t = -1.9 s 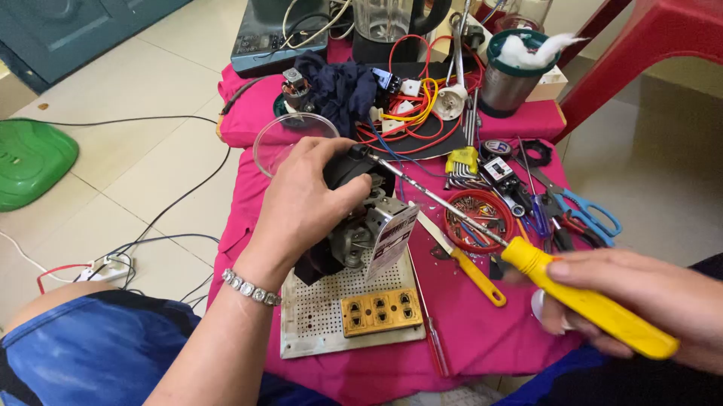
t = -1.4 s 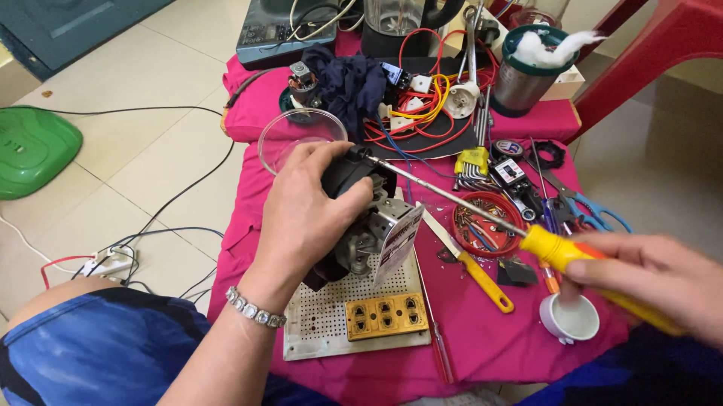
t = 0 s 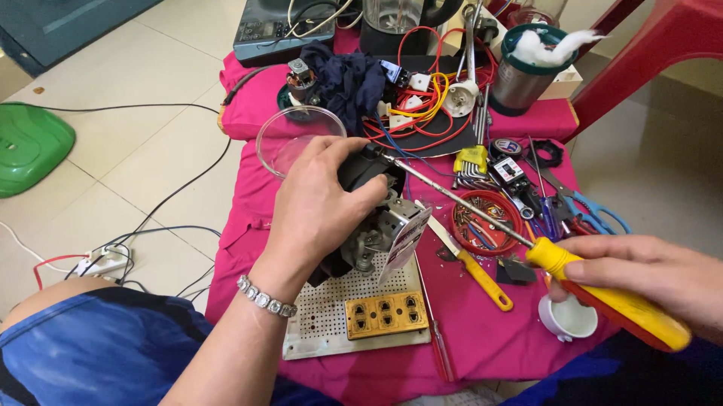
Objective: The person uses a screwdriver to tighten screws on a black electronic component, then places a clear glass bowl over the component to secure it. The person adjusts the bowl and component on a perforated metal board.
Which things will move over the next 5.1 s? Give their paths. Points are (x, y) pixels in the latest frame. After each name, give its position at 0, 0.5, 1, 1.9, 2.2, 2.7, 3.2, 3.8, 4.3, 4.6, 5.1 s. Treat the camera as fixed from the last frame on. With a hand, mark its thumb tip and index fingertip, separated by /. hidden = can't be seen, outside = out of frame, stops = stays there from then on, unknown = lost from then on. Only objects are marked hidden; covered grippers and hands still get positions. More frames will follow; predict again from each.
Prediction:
yellow and red screwdriver: (542, 253) (549, 252) (552, 266) (525, 249) (526, 264) (526, 252) (510, 265) (541, 298) (532, 264) (540, 305) (549, 284)
black electric meter with white faceplate: (368, 218) (376, 218) (387, 220) (398, 224) (401, 227) (411, 228) (408, 231) (401, 232) (397, 227) (397, 228) (391, 225)
left hand: (378, 184)/(363, 147) (387, 185)/(374, 150) (397, 192)/(381, 155) (412, 202)/(402, 162) (416, 202)/(405, 164) (430, 203)/(419, 165) (423, 205)/(413, 166) (416, 205)/(407, 164) (415, 195)/(400, 157) (414, 193)/(401, 157) (409, 190)/(395, 155)
right hand: (576, 270)/(546, 273) (557, 288)/(563, 262) (548, 287)/(554, 291) (543, 268)/(536, 271) (528, 279)/(521, 285) (526, 262)/(527, 267) (516, 268)/(475, 266) (527, 273)/(473, 237) (525, 283)/(502, 268) (543, 285)/(497, 258) (549, 311)/(520, 261)

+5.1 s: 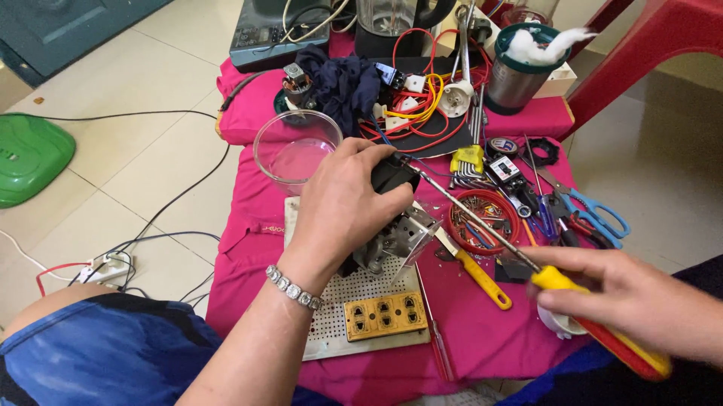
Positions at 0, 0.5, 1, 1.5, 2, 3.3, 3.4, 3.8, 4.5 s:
yellow and red screwdriver: (546, 277) (540, 284) (543, 284) (537, 243) (544, 233) (528, 208) (535, 208) (475, 142) (446, 136)
black electric meter with white faceplate: (386, 223) (388, 224) (386, 222) (367, 219) (368, 217) (348, 214) (350, 215) (382, 223) (385, 230)
left hand: (403, 188)/(388, 154) (403, 189)/(387, 153) (401, 189)/(385, 153) (384, 179)/(370, 147) (383, 179)/(369, 147) (353, 173)/(355, 115) (359, 172)/(369, 136) (399, 192)/(396, 148) (399, 201)/(399, 155)
right hand: (546, 304)/(517, 256) (537, 297)/(506, 296) (561, 323)/(535, 316) (550, 293)/(564, 246) (593, 260)/(572, 245) (563, 243)/(550, 186) (573, 243)/(566, 205) (464, 190)/(466, 193) (427, 176)/(429, 183)

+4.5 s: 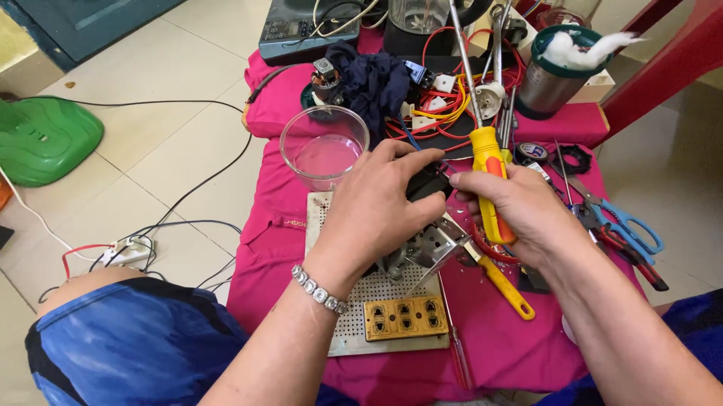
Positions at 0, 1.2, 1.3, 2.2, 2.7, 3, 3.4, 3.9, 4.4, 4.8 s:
yellow and red screwdriver: (482, 136) (465, 216) (464, 206) (454, 100) (409, 85) (447, 69) (537, 222) (522, 268) stops
black electric meter with white faceplate: (418, 229) (370, 176) (374, 179) (403, 206) (397, 197) (396, 188) (393, 172) (388, 174) (403, 185) (403, 172)
left hand: (435, 201)/(436, 154) (299, 161)/(302, 142) (304, 171)/(312, 156) (355, 189)/(344, 209) (406, 188)/(355, 125) (396, 163)/(360, 132) (387, 149)/(347, 129) (386, 166)/(357, 121) (409, 172)/(392, 130) (411, 169)/(393, 119)
right hand: (461, 176)/(461, 184) (462, 232)/(437, 219) (458, 211)/(424, 210) (439, 160)/(433, 127) (418, 137)/(399, 117) (439, 121)/(426, 88) (540, 278)/(541, 245) (541, 311)/(526, 287) (544, 302)/(523, 294) (551, 297)/(525, 300)

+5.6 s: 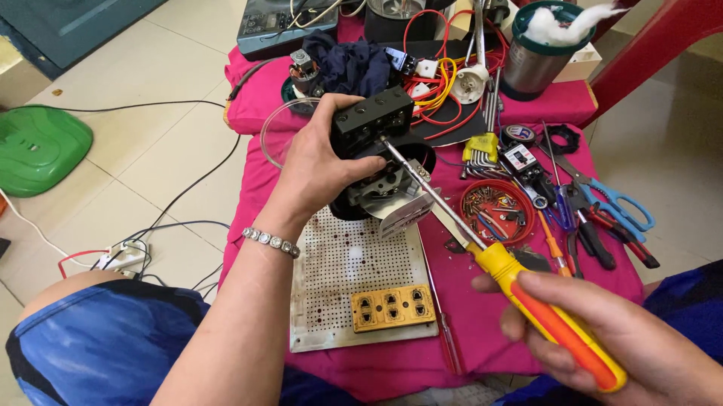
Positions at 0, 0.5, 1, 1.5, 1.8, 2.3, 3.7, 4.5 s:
yellow and red screwdriver: (493, 257) (502, 255) (507, 244) (495, 244) (495, 245) (509, 232) (520, 258) (505, 248)
left hand: (375, 169)/(358, 106) (375, 167)/(358, 109) (379, 165)/(362, 110) (377, 163)/(360, 104) (376, 162)/(360, 104) (377, 158)/(358, 100) (389, 161)/(375, 104) (385, 160)/(369, 105)
right hand: (529, 277)/(486, 289) (509, 299)/(517, 263) (529, 307)/(525, 245) (519, 302)/(513, 255) (534, 285)/(516, 285) (535, 303)/(537, 237) (549, 292)/(534, 290) (538, 295)/(532, 265)

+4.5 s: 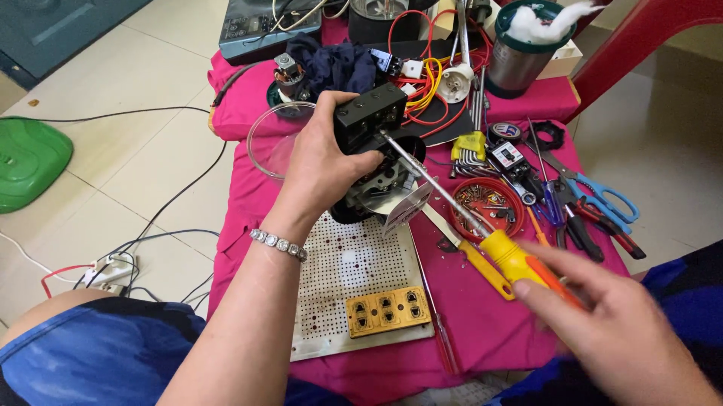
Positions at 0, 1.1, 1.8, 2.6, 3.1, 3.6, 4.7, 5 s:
left hand: (373, 160)/(354, 104) (365, 160)/(342, 103) (368, 160)/(344, 102) (367, 160)/(345, 102) (366, 162)/(346, 104) (366, 160)/(343, 103) stops
right hand: (529, 290)/(522, 260) (541, 265)/(496, 264) (532, 275)/(504, 248) (524, 259)/(493, 271) (534, 272)/(504, 259) (508, 295)/(514, 246) (532, 263)/(507, 253) (526, 279)/(512, 250)

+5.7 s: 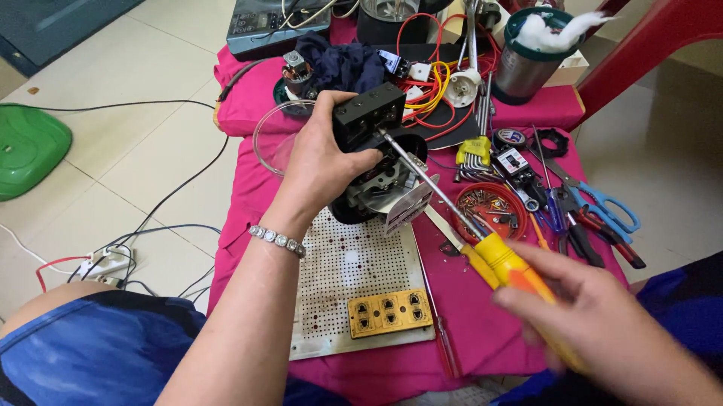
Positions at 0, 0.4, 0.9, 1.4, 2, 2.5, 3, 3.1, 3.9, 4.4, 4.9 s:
yellow and red screwdriver: (489, 246) (495, 237) (503, 234) (496, 246) (496, 245) (501, 240) (496, 240) (493, 241) (497, 248) (504, 236) (494, 248)
right hand: (523, 285)/(502, 254) (545, 275)/(519, 261) (530, 286)/(529, 237) (531, 278)/(508, 252) (520, 301)/(514, 259) (525, 290)/(524, 253) (531, 276)/(514, 250) (533, 277)/(512, 260) (530, 275)/(499, 269) (518, 294)/(523, 241) (508, 281)/(504, 262)

